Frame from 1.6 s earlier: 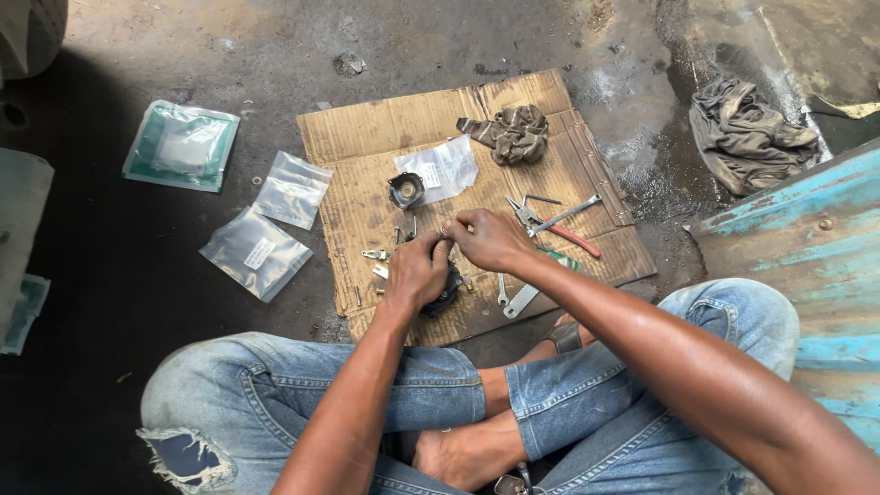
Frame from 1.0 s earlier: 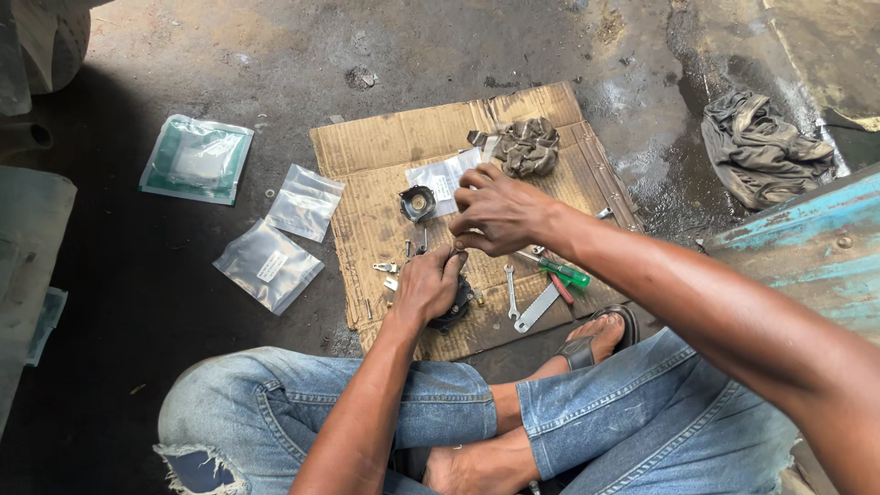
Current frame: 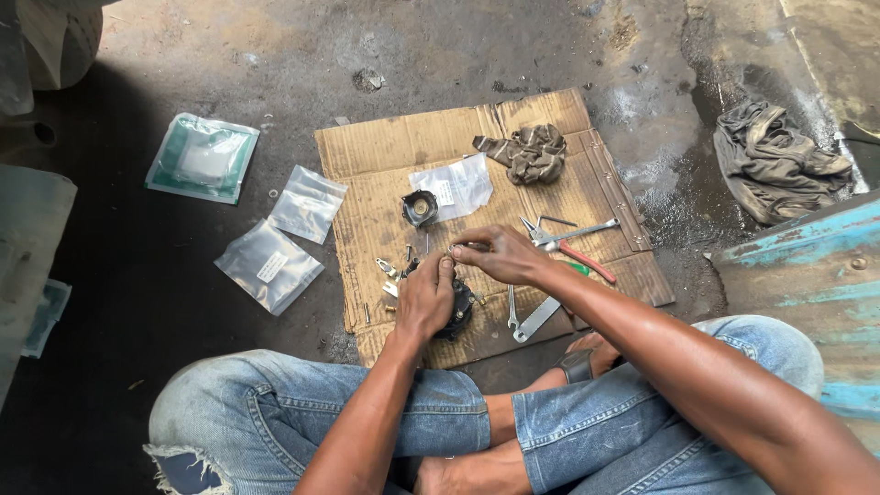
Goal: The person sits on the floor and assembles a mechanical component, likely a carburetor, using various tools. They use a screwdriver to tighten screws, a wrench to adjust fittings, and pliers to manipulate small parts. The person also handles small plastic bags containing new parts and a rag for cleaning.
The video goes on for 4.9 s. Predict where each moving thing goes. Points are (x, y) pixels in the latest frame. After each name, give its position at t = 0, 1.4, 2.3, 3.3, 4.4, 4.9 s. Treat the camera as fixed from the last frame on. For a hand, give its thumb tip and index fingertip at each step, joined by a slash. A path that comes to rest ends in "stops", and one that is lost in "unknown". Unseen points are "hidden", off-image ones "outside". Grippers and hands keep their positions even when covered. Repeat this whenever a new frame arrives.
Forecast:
long steel socket wrench with bent end: hidden hidden (525, 336) (505, 222) (516, 243) (520, 258)
left hand: (446, 259)/(447, 253) (450, 263)/(450, 263) (455, 260)/(452, 256) (471, 311)/(459, 271) (473, 309)/(460, 283) (477, 312)/(461, 254)
right hand: (450, 253)/(449, 243) (448, 259)/(453, 250) (453, 247)/(463, 255) (479, 260)/(474, 258) (479, 269)/(473, 260) (483, 261)/(485, 252)

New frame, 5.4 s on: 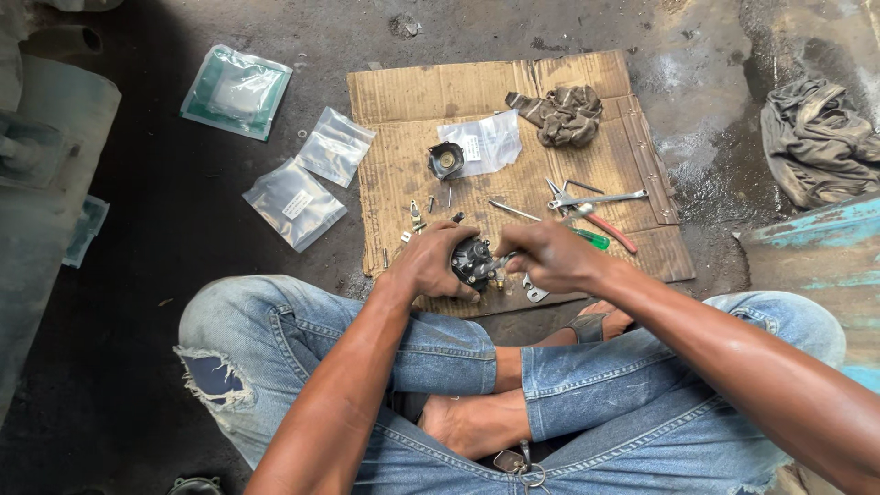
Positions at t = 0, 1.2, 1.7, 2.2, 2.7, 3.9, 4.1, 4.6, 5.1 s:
black round carburetor body: (472, 263) (473, 267) (473, 264) (474, 259) (484, 258) (482, 241) stops
long steel socket wrench with bent end: (535, 238) (485, 197) (535, 230) (554, 284) (573, 336) (534, 190) (536, 193) (570, 251) hidden
left hand: (472, 303)/(474, 229) (484, 305)/(488, 248) (483, 299)/(482, 243) (481, 297)/(480, 235) (497, 292)/(474, 235) (492, 275)/(479, 211) (489, 274)/(478, 214) (491, 271)/(474, 211) (501, 268)/(473, 204)
right hand: (511, 262)/(508, 256) (518, 273)/(499, 273) (501, 274)/(489, 265) (491, 275)/(494, 260) (498, 251)/(520, 270) (521, 244)/(498, 238) (524, 249)/(499, 239) (504, 248)/(502, 239) (502, 226)/(509, 231)

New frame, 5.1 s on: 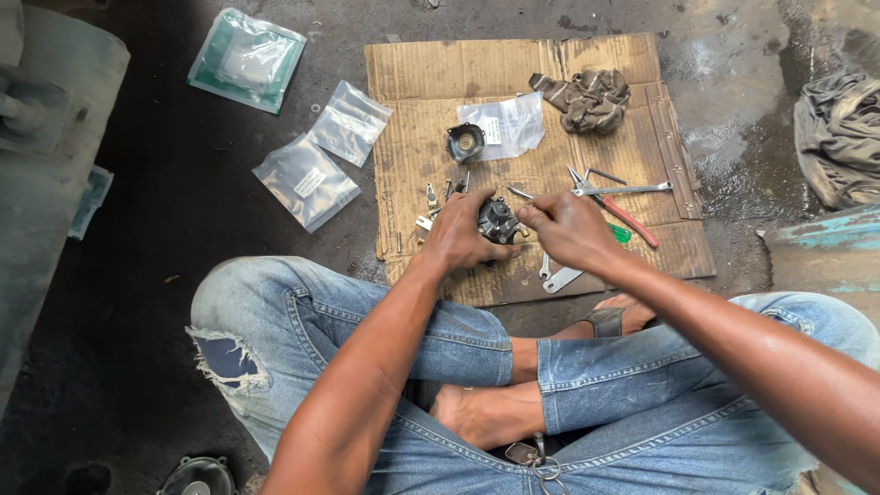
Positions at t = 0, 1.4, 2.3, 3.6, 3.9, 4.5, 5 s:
long steel socket wrench with bent end: hidden (539, 174) (590, 234) (566, 215) (560, 200) (548, 168) (528, 153)
right hand: (518, 213)/(524, 218) (527, 245)/(511, 233) (516, 237)/(514, 226) (506, 229)/(495, 223) (496, 221)/(503, 217) (503, 204)/(487, 198) (495, 211)/(479, 202)

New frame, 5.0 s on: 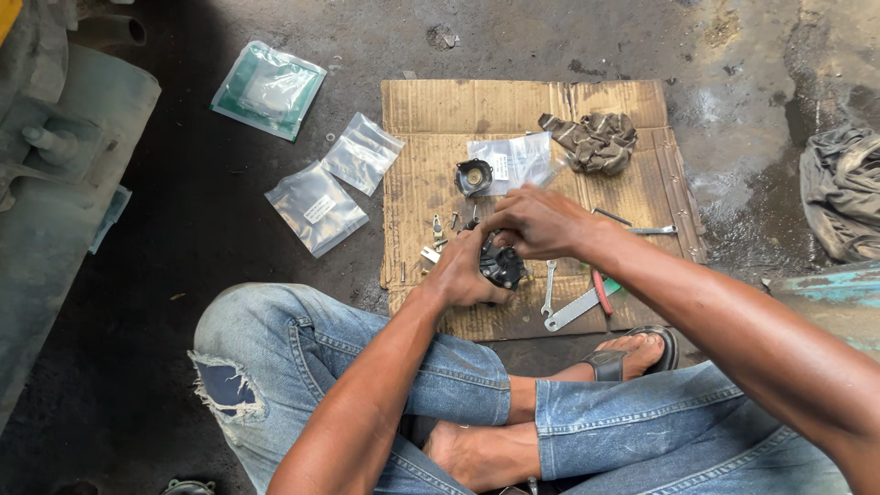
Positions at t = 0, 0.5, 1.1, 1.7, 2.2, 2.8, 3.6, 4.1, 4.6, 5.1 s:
long steel socket wrench with bent end: (535, 190) (552, 199) (570, 206) (561, 199) (575, 222) (579, 239) (578, 229) (583, 241) (572, 244) (554, 223)
left hand: (504, 301)/(491, 226) (506, 299)/(505, 229) (507, 298)/(497, 216) (508, 299)/(497, 223) (506, 304)/(496, 232) (505, 297)/(493, 228) (506, 298)/(496, 237) (505, 299)/(498, 246) (505, 301)/(503, 239) (504, 302)/(503, 241)
right hand: (500, 245)/(485, 235) (508, 242)/(485, 244) (523, 223)/(517, 217) (519, 227)/(504, 225) (514, 229)/(509, 230) (514, 221)/(517, 222) (548, 277)/(533, 267) (549, 279)/(532, 271) (538, 284)/(524, 277) (540, 282)/(512, 275)

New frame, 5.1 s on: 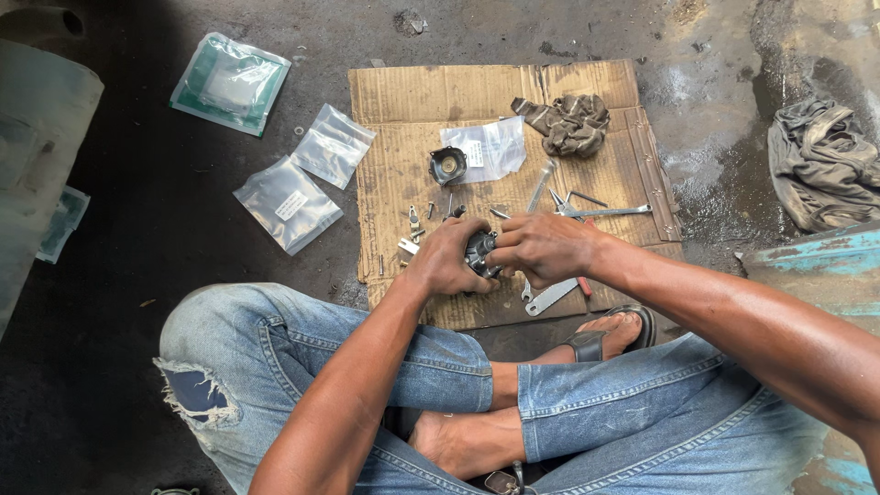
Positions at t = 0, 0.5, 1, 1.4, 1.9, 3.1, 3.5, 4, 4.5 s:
black round carburetor body: (480, 253) (479, 252) (484, 252) (431, 205) (347, 186) (334, 184) (374, 194) (478, 249) (468, 234)
long steel socket wrench with bent end: (529, 208) (541, 212) (560, 223) (619, 237) (609, 233) stops
small metal screw: (430, 209) (430, 209) (430, 209) (430, 209) (430, 209) (430, 209) (462, 193) (493, 223) (513, 198)
left hand: (486, 289)/(482, 228) (489, 285)/(479, 231) (485, 283)/(480, 224) (386, 178)/(424, 176) (295, 193)/(342, 164) (297, 205)/(342, 171) (346, 201)/(390, 176) (442, 223)/(470, 262) (439, 205)/(432, 211)
right hand: (520, 268)/(493, 262) (508, 279)/(506, 270) (541, 241)/(513, 240) (551, 221)/(562, 206) (440, 225)/(441, 213) (395, 237)/(390, 248) (459, 195)/(465, 194) (491, 228)/(504, 251) (504, 199)/(513, 205)

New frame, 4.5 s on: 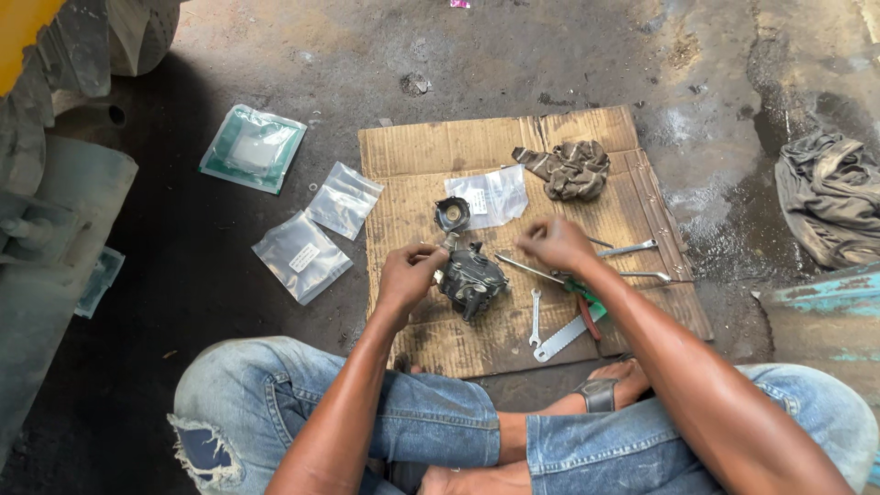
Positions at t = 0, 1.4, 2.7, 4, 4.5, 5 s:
small metal screw: (520, 242) (510, 223) (528, 200) (519, 207) (523, 205) (512, 217)
left hand: (447, 251)/(442, 257) (494, 227)/(489, 208) (484, 207)/(478, 179) (506, 204)/(504, 193) (469, 204)/(468, 188) (465, 224)/(472, 201)
right hand: (513, 241)/(523, 247) (518, 228)/(516, 211) (528, 210)/(520, 189) (523, 208)/(516, 204) (528, 208)/(523, 205) (512, 225)/(511, 217)

